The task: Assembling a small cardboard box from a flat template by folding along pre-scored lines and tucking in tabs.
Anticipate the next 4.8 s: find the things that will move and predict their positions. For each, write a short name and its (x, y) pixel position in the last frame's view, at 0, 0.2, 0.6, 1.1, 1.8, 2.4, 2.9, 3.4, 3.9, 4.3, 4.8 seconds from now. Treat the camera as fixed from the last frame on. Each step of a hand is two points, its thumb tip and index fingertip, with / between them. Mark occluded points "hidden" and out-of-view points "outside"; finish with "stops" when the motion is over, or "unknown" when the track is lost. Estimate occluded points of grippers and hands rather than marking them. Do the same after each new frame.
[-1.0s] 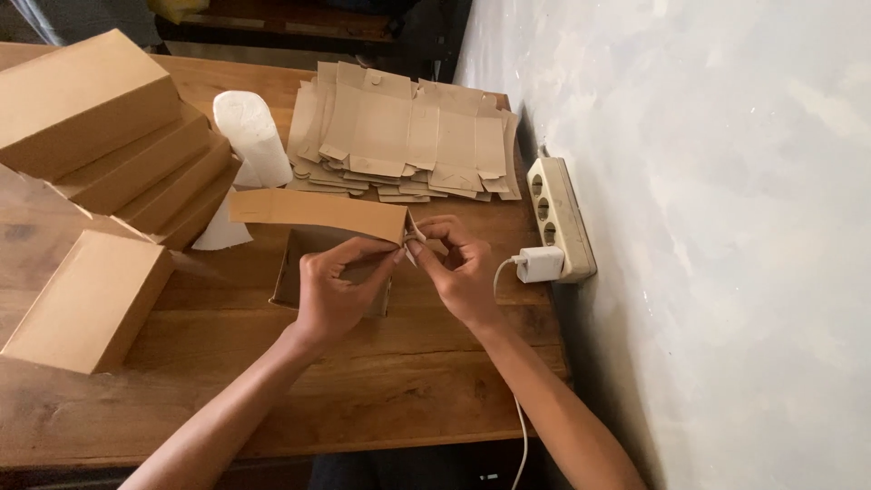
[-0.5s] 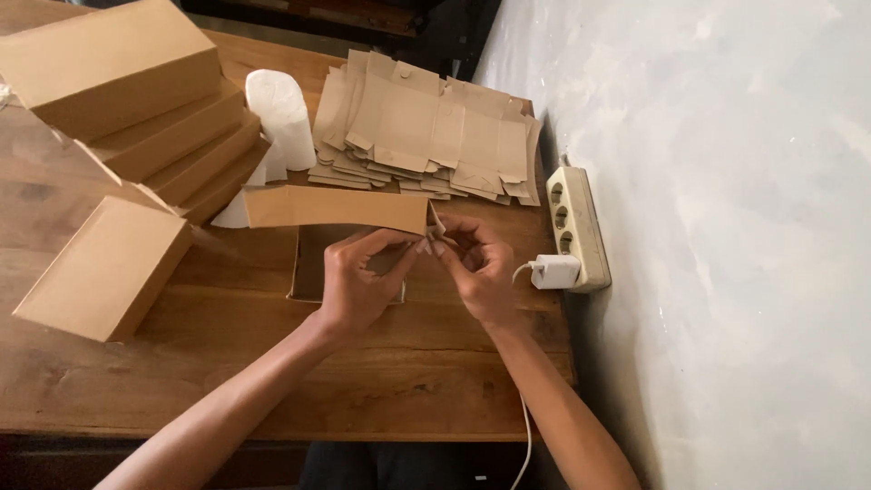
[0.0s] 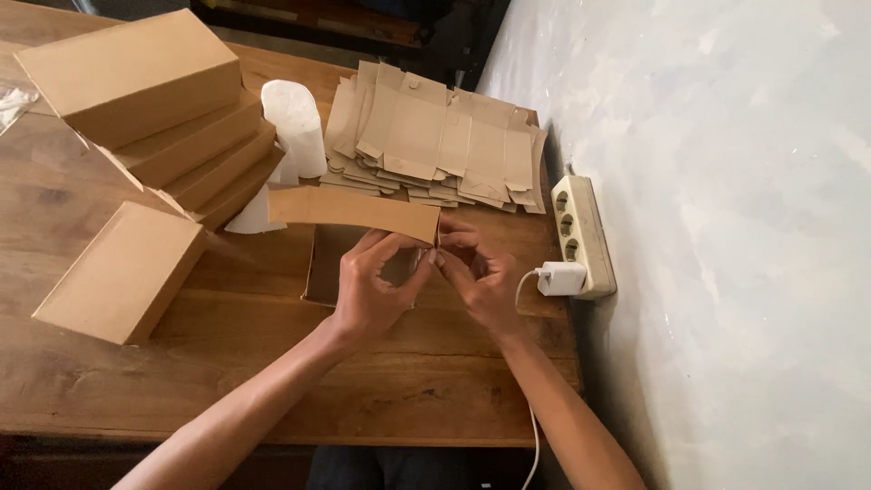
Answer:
small brown cardboard box: (357, 242) (369, 235) (392, 225) (409, 243) (452, 227) (458, 219) (462, 227) (471, 230) (485, 239) (471, 244) (424, 270)
left hand: (436, 253)/(430, 247) (441, 254)/(423, 246) (437, 253)/(428, 252) (381, 219)/(311, 134) (409, 254)/(401, 248) (423, 259)/(418, 250) (424, 250)/(418, 248) (424, 251)/(425, 251) (426, 253)/(435, 257) (410, 236)/(414, 236) (373, 210)/(376, 208)
right hand: (429, 255)/(437, 243) (430, 258)/(449, 244) (417, 264)/(447, 248) (465, 231)/(478, 217) (430, 268)/(427, 270) (447, 247)/(452, 247) (436, 251)/(435, 253) (434, 254)/(438, 253) (438, 254)/(442, 255) (430, 268)/(422, 239) (453, 264)/(464, 219)

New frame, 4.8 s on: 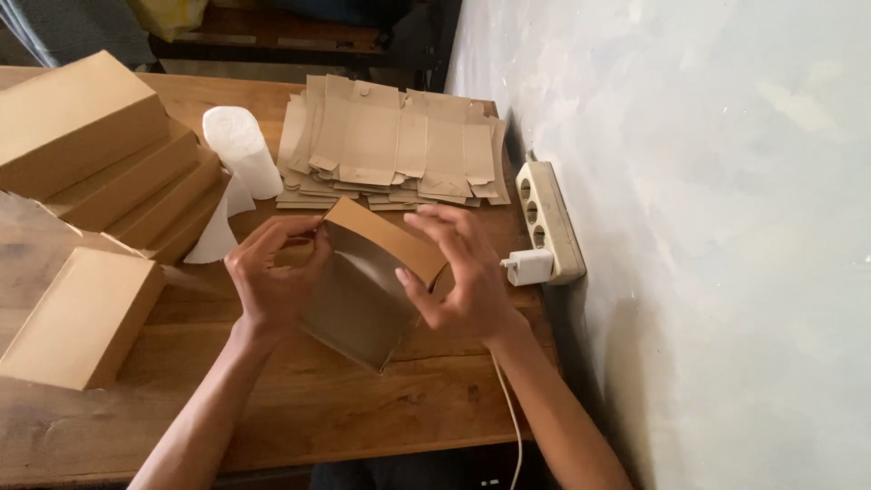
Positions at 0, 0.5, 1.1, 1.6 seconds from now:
small brown cardboard box: (374, 279) (375, 292) (345, 300) (328, 321)
left hand: (319, 225)/(320, 222) (315, 241)/(312, 240) (407, 395)/(274, 335) (377, 386)/(295, 334)
right hand: (400, 269)/(403, 223) (395, 266)/(393, 235) (385, 283)/(387, 247) (356, 328)/(356, 273)

